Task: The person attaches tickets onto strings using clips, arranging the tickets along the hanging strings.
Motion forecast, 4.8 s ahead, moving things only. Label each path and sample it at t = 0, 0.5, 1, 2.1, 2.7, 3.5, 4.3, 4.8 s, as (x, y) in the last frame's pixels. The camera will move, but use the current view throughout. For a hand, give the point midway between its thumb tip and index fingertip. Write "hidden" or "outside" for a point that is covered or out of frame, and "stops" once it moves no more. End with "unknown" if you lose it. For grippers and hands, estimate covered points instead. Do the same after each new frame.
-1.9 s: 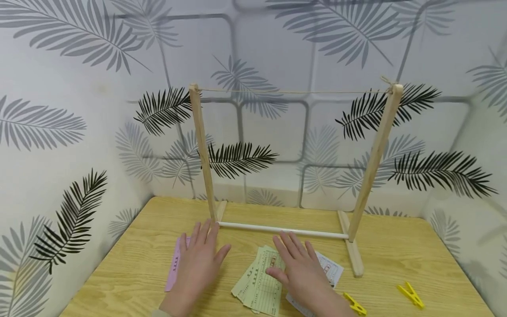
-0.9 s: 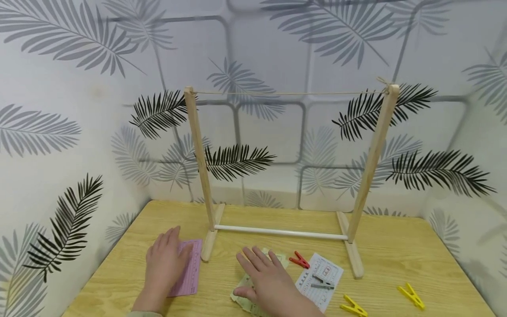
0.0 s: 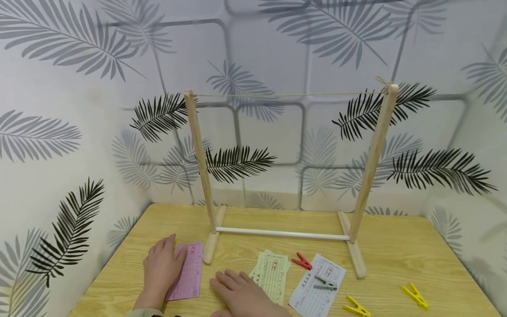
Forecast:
pink ticket: (187, 271) (187, 271) (187, 271) (185, 280) (181, 282) (180, 279) (180, 278) (183, 271)
left hand: (187, 234) (185, 237) (186, 240) stops
right hand: (215, 286) (207, 288) (202, 293) (203, 293) (225, 277) (269, 257) (299, 244) (304, 248)

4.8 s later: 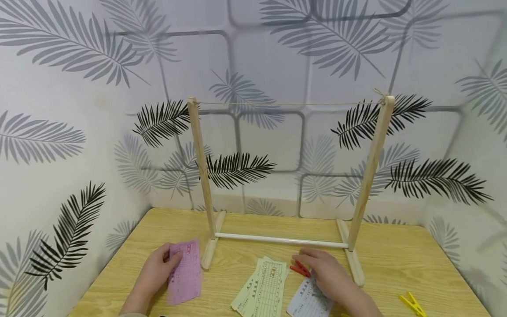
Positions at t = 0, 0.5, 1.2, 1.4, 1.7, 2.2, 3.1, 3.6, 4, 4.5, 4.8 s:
pink ticket: (185, 272) (179, 272) (183, 268) (183, 268) (180, 267) (179, 267) (181, 260) (188, 248) (194, 237) (209, 223) (218, 208)
red clip: (300, 269) (300, 270) (299, 272) (298, 270) (299, 266) (302, 261) (302, 250) (295, 225) (293, 195) (286, 156) (273, 127)
left hand: (188, 246) (187, 241) (185, 238) (186, 240) (182, 238) (184, 237) (181, 229) (187, 220) (195, 209) (210, 195) (219, 181)
right hand: (303, 255) (298, 257) (298, 262) (299, 262) (300, 260) (298, 252) (296, 239) (293, 215) (292, 188) (285, 152) (272, 128)

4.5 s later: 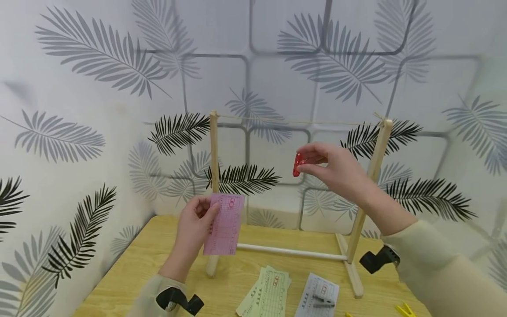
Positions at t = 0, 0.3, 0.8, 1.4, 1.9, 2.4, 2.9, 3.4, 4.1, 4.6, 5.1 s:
pink ticket: (224, 225) (235, 210) (240, 191) (243, 168) (243, 161) (246, 159) (250, 157) (248, 155) stops
red clip: (298, 165) (288, 139) (264, 120) (253, 105) (244, 106) (244, 108) (245, 110) (246, 113) (245, 116) stops
left hand: (221, 200) (231, 188) (235, 170) (236, 149) (236, 144) (238, 141) (242, 140) (240, 137) (239, 136) (238, 137) (237, 146)
right hand: (295, 162) (285, 140) (263, 119) (253, 103) (245, 104) (244, 106) (245, 108) (245, 110) (244, 114) stops

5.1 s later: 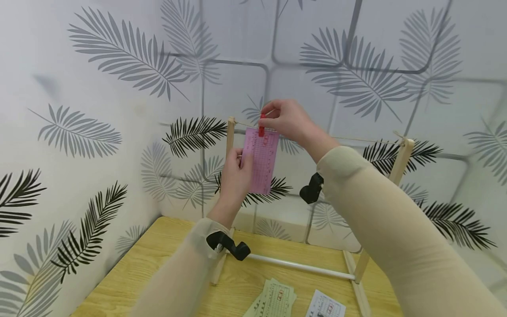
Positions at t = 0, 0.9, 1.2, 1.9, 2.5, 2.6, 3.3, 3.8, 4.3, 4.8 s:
left hand: (252, 153) (241, 173) (237, 179) (239, 205) (268, 248) (269, 254) (273, 273) (274, 281) stops
right hand: (261, 122) (261, 123) (271, 124) (311, 179) (326, 248) (326, 254) (327, 283) (324, 294) (324, 298) (324, 305)

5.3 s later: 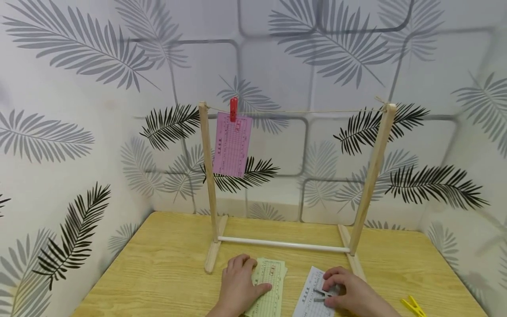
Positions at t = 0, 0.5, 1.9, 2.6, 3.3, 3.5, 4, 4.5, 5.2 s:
light green ticket: (269, 288) (266, 286) (262, 283) (261, 282) (258, 280) (259, 279) (255, 268) (260, 265) (261, 264)
left hand: (265, 266) (262, 261) (262, 266) (258, 263) (258, 267) (258, 264) (253, 255) stops

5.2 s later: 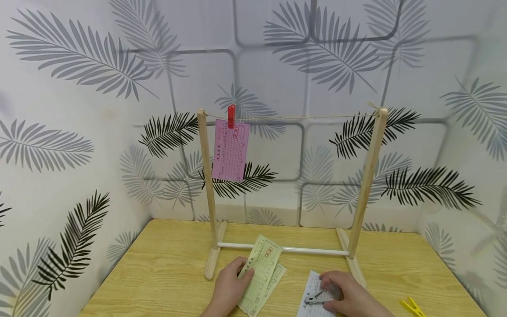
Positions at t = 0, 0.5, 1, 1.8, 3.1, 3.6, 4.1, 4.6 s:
light green ticket: (261, 268) (260, 267) (259, 263) (259, 247) (269, 199) (270, 181) (270, 171) (272, 165)
gray clip: (314, 299) (315, 298) (316, 284) (322, 240) (301, 122) (287, 108) (278, 108) (276, 112)
left hand: (256, 259) (256, 258) (255, 254) (253, 238) (260, 195) (261, 179) (262, 170) (263, 165)
right hand: (317, 286) (316, 286) (315, 274) (321, 229) (299, 120) (286, 104) (277, 103) (275, 107)

